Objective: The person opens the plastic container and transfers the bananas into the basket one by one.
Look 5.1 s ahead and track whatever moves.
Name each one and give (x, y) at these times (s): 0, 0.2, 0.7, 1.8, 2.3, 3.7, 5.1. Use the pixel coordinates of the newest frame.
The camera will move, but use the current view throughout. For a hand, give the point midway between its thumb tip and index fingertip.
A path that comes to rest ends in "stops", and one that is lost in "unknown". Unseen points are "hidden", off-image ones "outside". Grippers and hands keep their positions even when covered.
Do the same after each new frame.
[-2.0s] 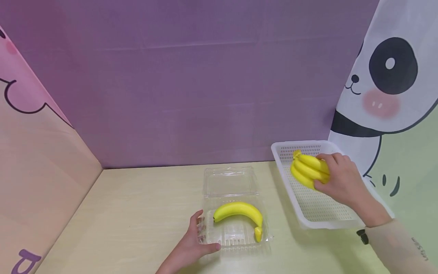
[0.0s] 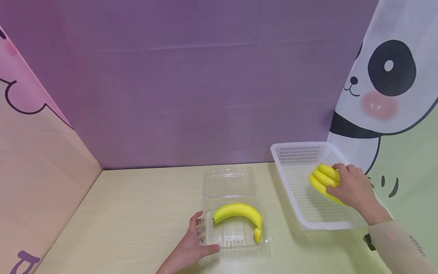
bunch of three yellow bananas: (331, 183) (332, 187) (336, 191) (341, 196) stops
right hand: (322, 177) (323, 180) (324, 183) (327, 190) (327, 190) (324, 177) (299, 179)

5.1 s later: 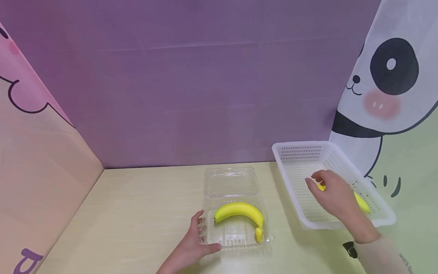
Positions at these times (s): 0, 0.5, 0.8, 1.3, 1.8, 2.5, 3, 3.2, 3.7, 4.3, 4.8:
right hand: (300, 178) (293, 178) (290, 179) (281, 179) (275, 181) (263, 186) (254, 189) (251, 191) (245, 194) (240, 198) (237, 202)

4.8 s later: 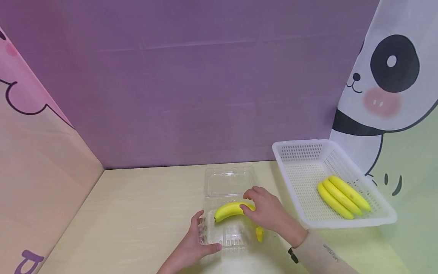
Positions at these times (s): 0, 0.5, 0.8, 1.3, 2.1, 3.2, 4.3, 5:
single yellow banana: (244, 208) (244, 208) (245, 208) (244, 209) (244, 211) (243, 209) (243, 197) (247, 194)
right hand: (237, 202) (234, 204) (233, 205) (231, 207) (229, 210) (229, 208) (232, 197) (236, 193)

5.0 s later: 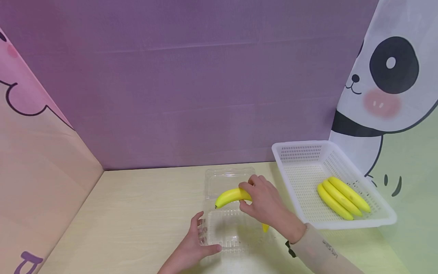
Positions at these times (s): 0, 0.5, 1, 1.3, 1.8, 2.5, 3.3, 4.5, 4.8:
single yellow banana: (247, 195) (251, 190) (255, 185) (259, 182) (266, 180) (278, 176) (288, 175) (304, 175) (308, 174)
right hand: (236, 194) (240, 190) (245, 185) (249, 183) (256, 180) (267, 175) (278, 174) (293, 174) (297, 173)

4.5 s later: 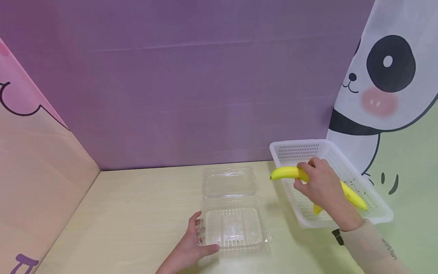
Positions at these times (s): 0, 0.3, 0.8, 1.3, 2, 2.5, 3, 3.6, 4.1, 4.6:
single yellow banana: (302, 174) (306, 173) (312, 173) (317, 174) (319, 179) (319, 182) (319, 184) (315, 189) (312, 192) (313, 192)
right hand: (290, 173) (294, 172) (300, 171) (306, 173) (306, 178) (307, 181) (306, 185) (303, 189) (299, 188) (297, 186)

